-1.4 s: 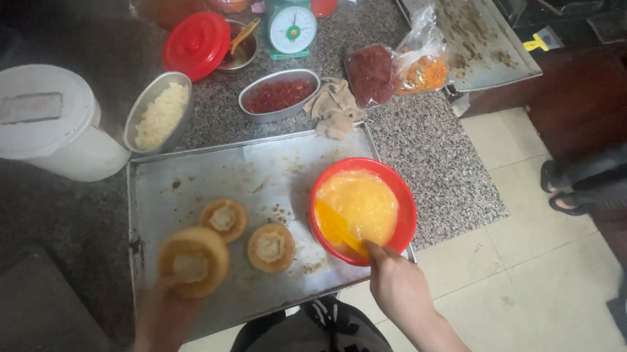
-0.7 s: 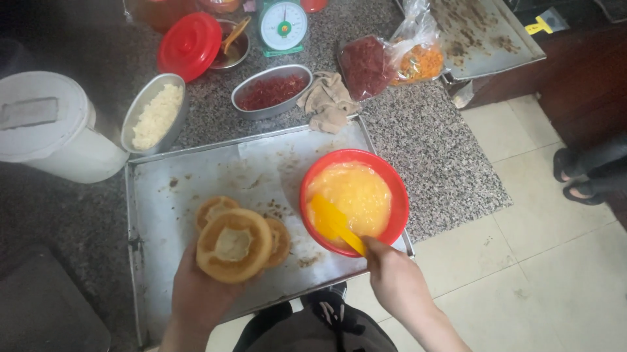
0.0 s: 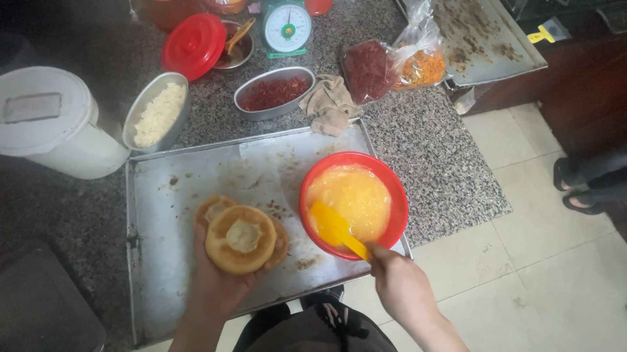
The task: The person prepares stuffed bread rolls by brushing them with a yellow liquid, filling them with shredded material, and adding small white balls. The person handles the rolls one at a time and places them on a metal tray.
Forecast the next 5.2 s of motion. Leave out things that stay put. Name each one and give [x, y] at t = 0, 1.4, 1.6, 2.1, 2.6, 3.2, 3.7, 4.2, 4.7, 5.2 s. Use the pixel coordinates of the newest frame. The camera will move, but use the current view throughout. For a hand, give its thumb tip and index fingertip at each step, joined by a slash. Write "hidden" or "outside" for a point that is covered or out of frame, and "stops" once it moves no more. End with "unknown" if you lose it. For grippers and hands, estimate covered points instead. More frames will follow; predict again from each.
hollowed round bread roll: [241, 240] [291, 195] [301, 190] [335, 185] [349, 198] [356, 213] [357, 206] [344, 187] [328, 167] [345, 214]
yellow plastic spatula: [343, 234] [356, 226] [360, 224] [399, 208] [410, 228] [401, 195] [392, 192] [395, 193] [385, 230] [401, 174]
left hand: [202, 211]/[260, 217] [302, 203]/[270, 174] [320, 206]/[273, 164] [337, 218]/[345, 157] [326, 175]/[362, 176] [334, 186]/[369, 179] [331, 181]/[366, 173] [315, 173]/[348, 163] [304, 161]/[329, 148] [319, 189]/[356, 189]
right hand: [375, 260]/[364, 251] [386, 267]/[380, 247] [390, 267]/[384, 248] [421, 259]/[414, 240] [433, 270]/[428, 252] [420, 244]/[412, 227] [410, 236]/[403, 221] [413, 239]/[412, 218] [408, 271]/[404, 251] [423, 221]/[416, 200]

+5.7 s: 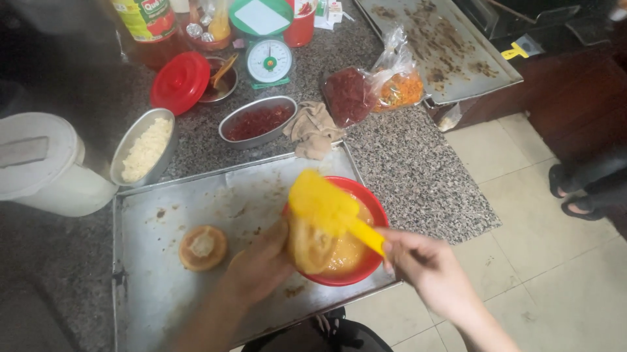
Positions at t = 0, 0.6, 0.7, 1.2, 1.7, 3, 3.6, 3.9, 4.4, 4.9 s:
hollowed round bread roll: [312, 238] [300, 234] [295, 230] [284, 217] [245, 208] [282, 210] [295, 209] [297, 211] [293, 236] [294, 217]
yellow plastic spatula: [342, 217] [330, 218] [324, 234] [385, 245] [328, 239] [346, 239] [359, 240] [358, 237] [371, 241] [373, 235]
left hand: [288, 224]/[307, 208] [281, 227]/[297, 205] [279, 223]/[297, 213] [256, 210]/[280, 202] [220, 215]/[249, 196] [296, 227]/[253, 201] [304, 225]/[284, 198] [288, 229]/[294, 201] [279, 237]/[320, 225] [277, 226]/[310, 213]
right hand: [391, 250]/[374, 233] [371, 253]/[359, 236] [374, 265]/[357, 246] [434, 268]/[414, 255] [354, 260]/[347, 247] [365, 289]/[360, 266] [372, 292]/[361, 266] [374, 293]/[362, 267] [389, 295]/[371, 267] [388, 290]/[386, 263]

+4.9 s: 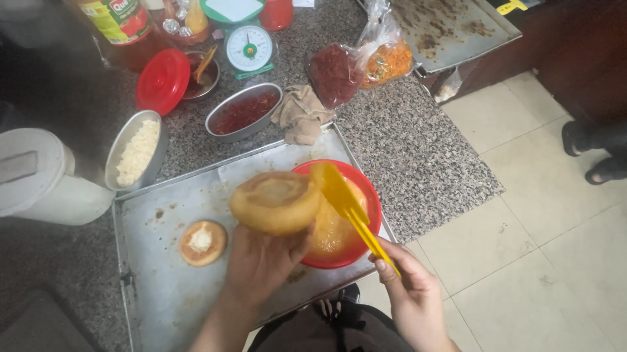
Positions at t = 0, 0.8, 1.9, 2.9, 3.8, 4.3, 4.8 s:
hollowed round bread roll: [275, 202] [272, 219] [304, 248] [255, 204] outside outside outside
yellow plastic spatula: [353, 212] [354, 221] [356, 195] [342, 232] [343, 191] stops
round white tub lid: [20, 170] [20, 170] [20, 170] [20, 170] [20, 170] outside outside
white plastic tub of shredded floss: [53, 192] [53, 192] [53, 192] [53, 192] [53, 192] [53, 192] [7, 222]
left hand: [258, 213]/[293, 197] [256, 211]/[288, 198] [309, 251]/[313, 233] [245, 199]/[262, 191] outside unknown
right hand: [378, 265]/[374, 240] [384, 266]/[370, 243] [387, 247]/[377, 222] [393, 261]/[379, 245] [163, 248]/[148, 238] [8, 212]/outside outside

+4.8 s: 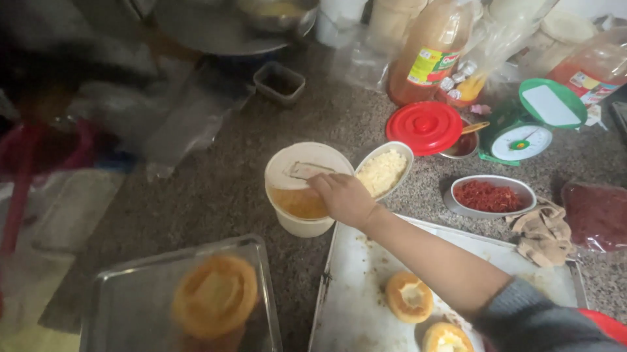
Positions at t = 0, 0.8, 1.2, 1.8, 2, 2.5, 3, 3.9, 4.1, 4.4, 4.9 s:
hollowed round bread roll: [216, 295] [298, 214] [304, 223] [296, 214] [283, 213] [278, 224] [295, 240] [335, 278] [358, 292] [403, 312] [393, 299]
round white tub lid: [309, 168] [450, 235] [467, 263] [422, 272] [366, 317] [270, 320] [313, 331] [321, 345] stops
white plastic tub of shredded floss: [308, 196] [299, 222] stops
left hand: [223, 319]/[251, 298] [299, 211]/[298, 190] [292, 225]/[304, 205] [284, 210]/[286, 191] [260, 218]/[273, 202] [280, 257]/[281, 221] [272, 247]/[296, 231] [310, 268]/[340, 254] [342, 299]/[363, 269] [384, 313]/[399, 279] [356, 288]/[371, 267]
right hand: [315, 190]/[314, 187] [527, 256]/[516, 281] [554, 286]/[526, 268] [482, 262]/[466, 276] [411, 286]/[412, 297] [301, 332]/[300, 330] [357, 320]/[352, 320] [384, 269]/[378, 259] [408, 275]/[403, 272] [427, 284]/[427, 279] [491, 312]/[482, 308]

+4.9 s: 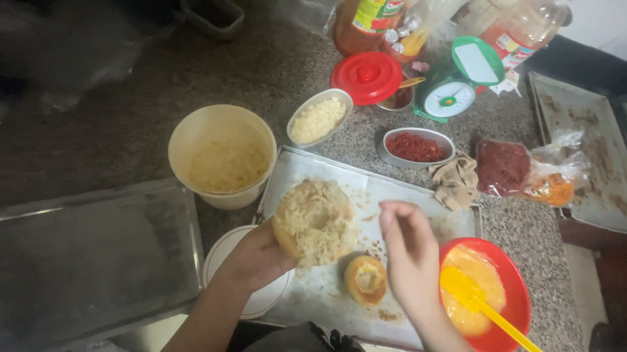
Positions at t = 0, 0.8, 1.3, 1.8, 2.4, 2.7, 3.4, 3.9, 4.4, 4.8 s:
hollowed round bread roll: [315, 223] [308, 218] [303, 227] [296, 234] [261, 227] [240, 226] [245, 146] [204, 144] [213, 158] [219, 158]
left hand: [279, 214]/[296, 195] [265, 212]/[284, 198] [286, 236]/[317, 215] [262, 237]/[291, 215] [230, 241]/[237, 204] [207, 237]/[219, 207] [144, 272]/[157, 241] [130, 304]/[139, 280] [136, 316]/[141, 293] [153, 325]/[154, 301]
right hand: [387, 215]/[381, 214] [341, 254]/[340, 250] [366, 241]/[353, 226] [336, 247]/[316, 223] [294, 219]/[259, 205] [274, 212]/[238, 202] [255, 136]/[232, 140] [200, 149]/[217, 127] [226, 180]/[192, 160] [231, 185]/[209, 173]

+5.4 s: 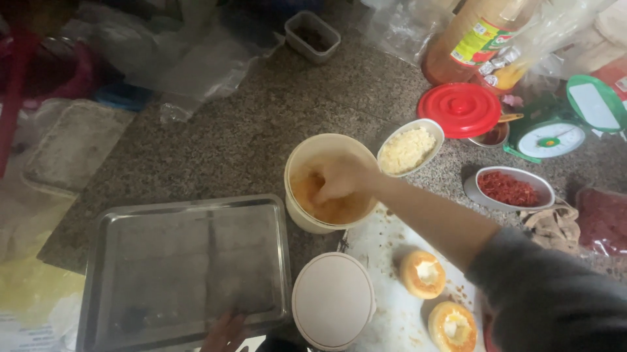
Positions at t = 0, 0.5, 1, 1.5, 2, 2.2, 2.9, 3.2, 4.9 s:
hollowed round bread roll: [323, 186] [372, 175] [419, 247] [469, 320] [494, 338] [491, 340] [489, 342] [481, 324] [504, 323]
right hand: [312, 200]/[309, 186] [395, 187]/[374, 165] [450, 255]/[415, 231] [513, 323]/[463, 295] [538, 345]/[494, 312] [536, 349]/[497, 324] outside/[496, 332] outside/[487, 345] outside

